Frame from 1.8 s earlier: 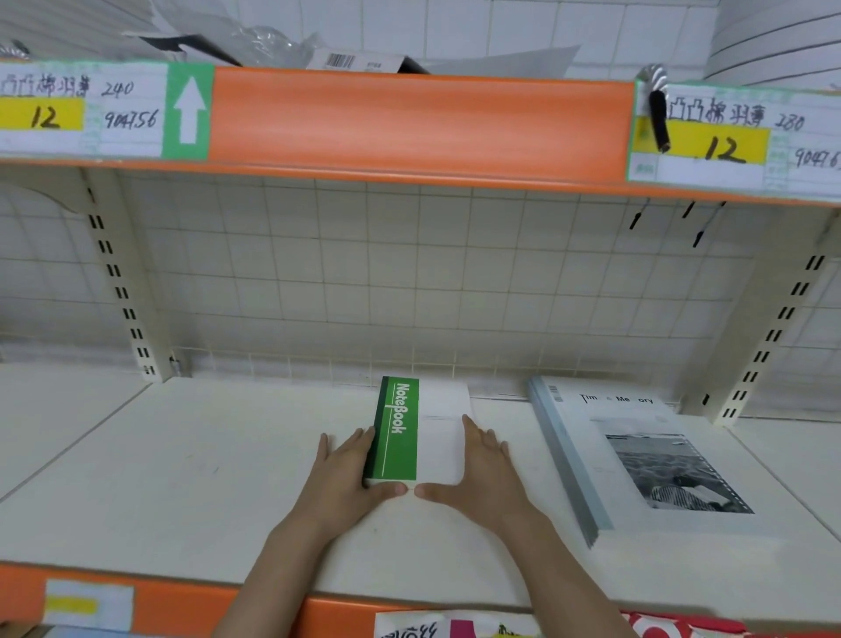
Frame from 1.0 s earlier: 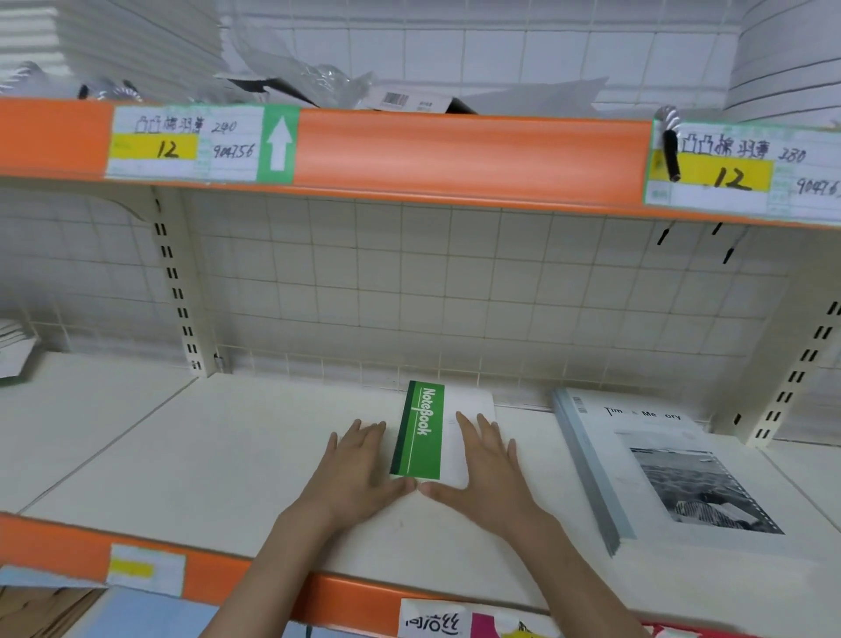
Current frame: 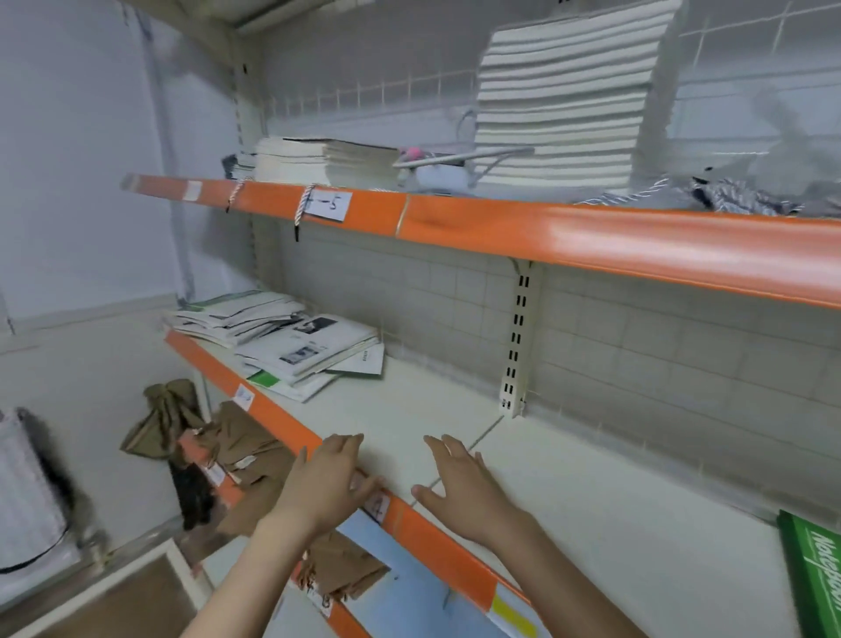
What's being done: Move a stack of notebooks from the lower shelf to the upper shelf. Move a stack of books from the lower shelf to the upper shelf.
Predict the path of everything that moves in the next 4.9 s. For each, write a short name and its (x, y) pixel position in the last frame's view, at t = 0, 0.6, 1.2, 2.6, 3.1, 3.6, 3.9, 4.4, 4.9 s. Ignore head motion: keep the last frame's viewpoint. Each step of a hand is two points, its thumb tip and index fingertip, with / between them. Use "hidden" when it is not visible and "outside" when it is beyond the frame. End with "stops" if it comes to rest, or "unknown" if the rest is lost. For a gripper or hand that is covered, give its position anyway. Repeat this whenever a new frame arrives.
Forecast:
white Time Memory books with cream spine: (307, 345) (307, 345) (307, 345) (306, 343) (307, 340) (314, 336) (327, 341) (358, 369) (436, 425)
left hand: (382, 468)/(363, 425) (247, 412)/(240, 380) (229, 376)/(228, 354) (276, 346)/(264, 334) (263, 333)/(263, 325) (264, 323)/(265, 322) (264, 322)/(275, 316) (296, 353)/(314, 324) (360, 384)/(379, 358)
right hand: (412, 480)/(425, 427) (263, 412)/(282, 375) (245, 369)/(262, 341) (285, 349)/(298, 336) (293, 343)/(316, 333) (315, 335)/(313, 331) (319, 339)/(319, 335) (341, 371)/(345, 367) (418, 439)/(421, 434)

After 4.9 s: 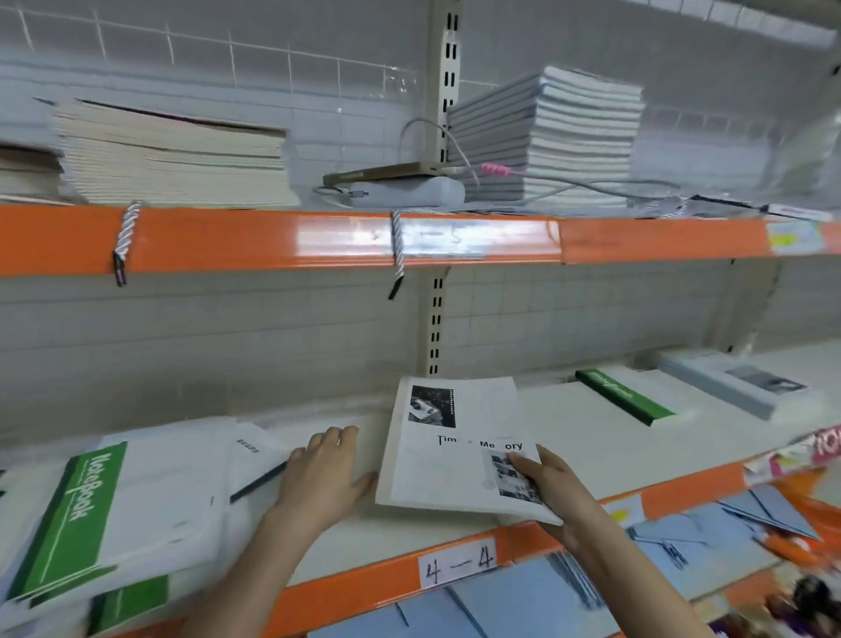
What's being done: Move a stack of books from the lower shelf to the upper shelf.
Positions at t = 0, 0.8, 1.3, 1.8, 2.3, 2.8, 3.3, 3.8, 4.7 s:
white Time Memory books with cream spine: (461, 446) (674, 448) (700, 400) (719, 382) (752, 362) (797, 356) (792, 363) (793, 366) (819, 362)
left hand: (378, 461)/(360, 422) (590, 459)/(571, 422) (607, 409)/(611, 379) (640, 392)/(637, 372) (694, 381)/(672, 355) (736, 374)/(706, 355) (739, 386)/(707, 369) (742, 395)/(709, 380) (808, 403)/(750, 373)
right hand: (507, 459)/(496, 455) (718, 462)/(707, 456) (736, 412)/(722, 407) (748, 392)/(734, 388) (772, 368)/(756, 366) (799, 356)/(786, 354) (784, 364)/(776, 361) (777, 370)/(777, 370) (804, 401)/(764, 363)

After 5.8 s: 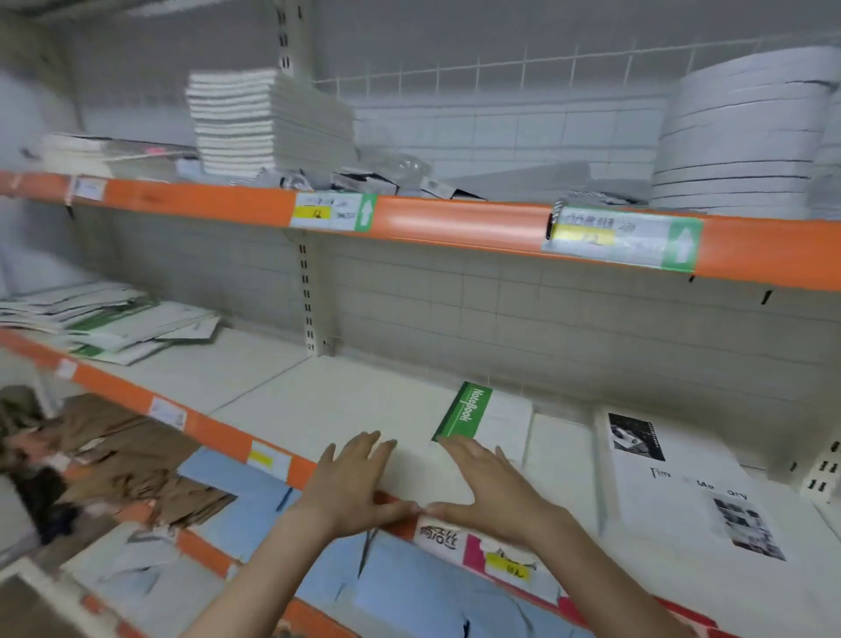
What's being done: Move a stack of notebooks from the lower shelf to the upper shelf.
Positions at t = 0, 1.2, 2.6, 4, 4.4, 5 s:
bunch of green and white notebooks: (138, 322) (138, 322) (138, 322) (146, 298) (166, 309) (159, 304)
left hand: (424, 510)/(396, 434) (140, 428)/(111, 395) (64, 333)/(67, 319) (102, 293)/(101, 294) (108, 323)/(86, 324) (104, 295)/(111, 303)
right hand: (421, 505)/(436, 430) (144, 421)/(158, 372) (72, 332)/(102, 315) (140, 299)/(153, 308) (161, 309)/(160, 308) (154, 305)/(169, 305)

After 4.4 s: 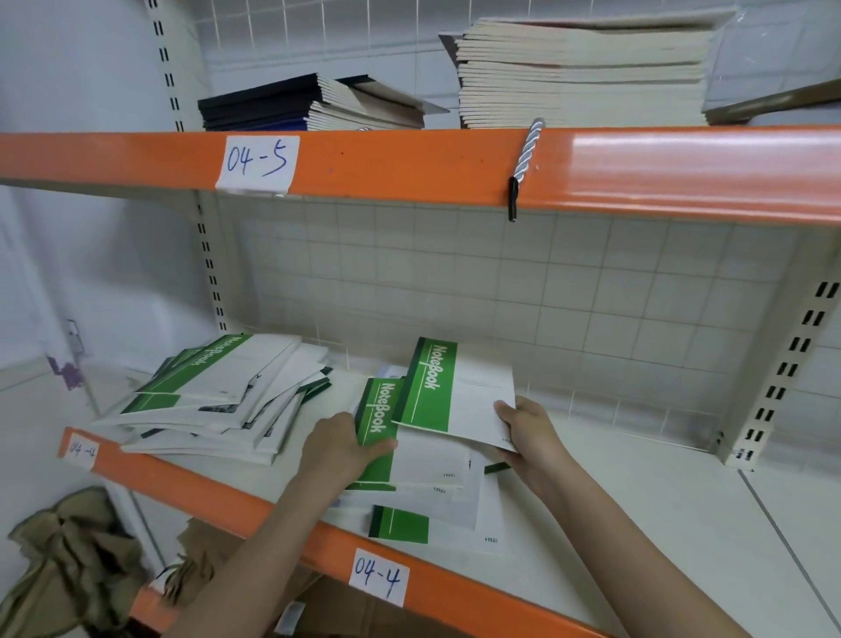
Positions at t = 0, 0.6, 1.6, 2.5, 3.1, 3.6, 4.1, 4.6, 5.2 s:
bunch of green and white notebooks: (456, 392) (451, 386) (453, 389) (425, 371) (433, 385) (478, 438) (654, 498) outside outside
left hand: (398, 439)/(363, 446) (394, 387)/(400, 399) (414, 447)/(368, 426) (400, 353)/(396, 337) (402, 406)/(390, 368) (443, 447)/(446, 413) (616, 489)/(614, 453) outside outside
right hand: (496, 405)/(484, 400) (485, 398)/(486, 391) (493, 399)/(488, 394) (460, 370)/(462, 353) (467, 402)/(467, 383) (514, 462)/(512, 433) (722, 549)/(729, 495) outside outside

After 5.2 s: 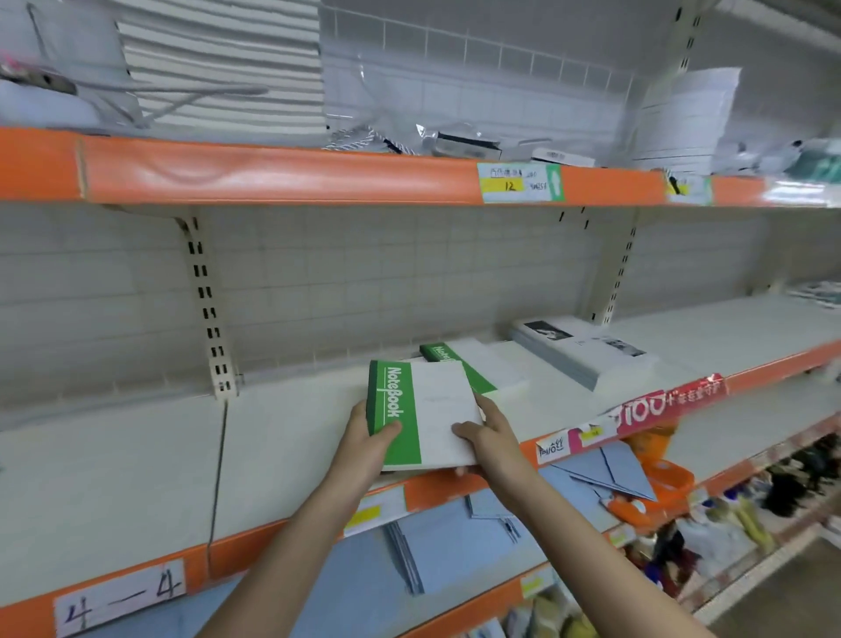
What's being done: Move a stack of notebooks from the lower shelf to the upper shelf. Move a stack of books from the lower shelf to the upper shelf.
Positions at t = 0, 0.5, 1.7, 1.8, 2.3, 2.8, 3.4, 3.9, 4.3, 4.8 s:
bunch of green and white notebooks: (422, 414) (462, 389) (454, 365) (454, 367) (448, 379) (453, 377) (454, 375) stops
left hand: (395, 423)/(388, 398) (448, 390)/(438, 371) (458, 349)/(453, 341) (458, 352)/(454, 345) (453, 366)/(458, 375) (480, 365)/(465, 371) (502, 390)/(488, 356) (516, 381)/(475, 358) (513, 382)/(484, 361) (433, 399)/(379, 379)
right hand: (454, 427)/(456, 397) (501, 395)/(501, 368) (508, 352)/(494, 345) (508, 355)/(498, 352) (502, 364)/(495, 367) (501, 370)/(504, 337) (502, 393)/(498, 341) (501, 392)/(492, 348) (520, 382)/(488, 348) (420, 413)/(399, 363)

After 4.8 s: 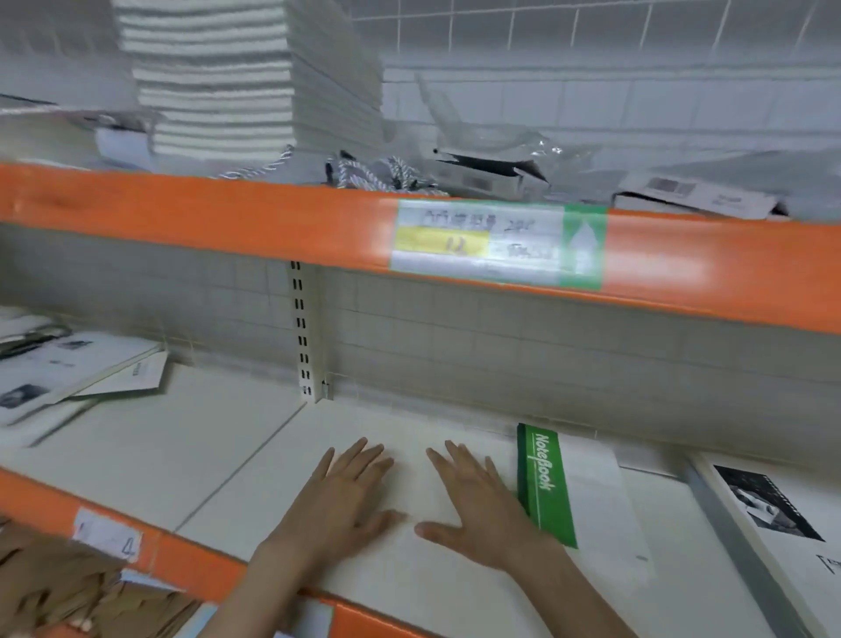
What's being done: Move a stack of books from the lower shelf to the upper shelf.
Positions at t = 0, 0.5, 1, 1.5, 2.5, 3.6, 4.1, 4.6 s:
Time Memory books with pale blue spine: (59, 370) (59, 370) (59, 370) (59, 370) (59, 370) (35, 367) (52, 367) (114, 392)
left hand: (400, 518)/(396, 449) (91, 497)/(123, 437) outside outside (7, 376)/(10, 363) outside outside/(4, 336) (35, 375)/(73, 338)
right hand: (412, 521)/(429, 440) (142, 504)/(177, 429) (8, 495)/(45, 421) outside/(29, 381) (23, 386)/(60, 365) (23, 369)/(79, 342) (51, 360)/(61, 361) (96, 391)/(107, 393)

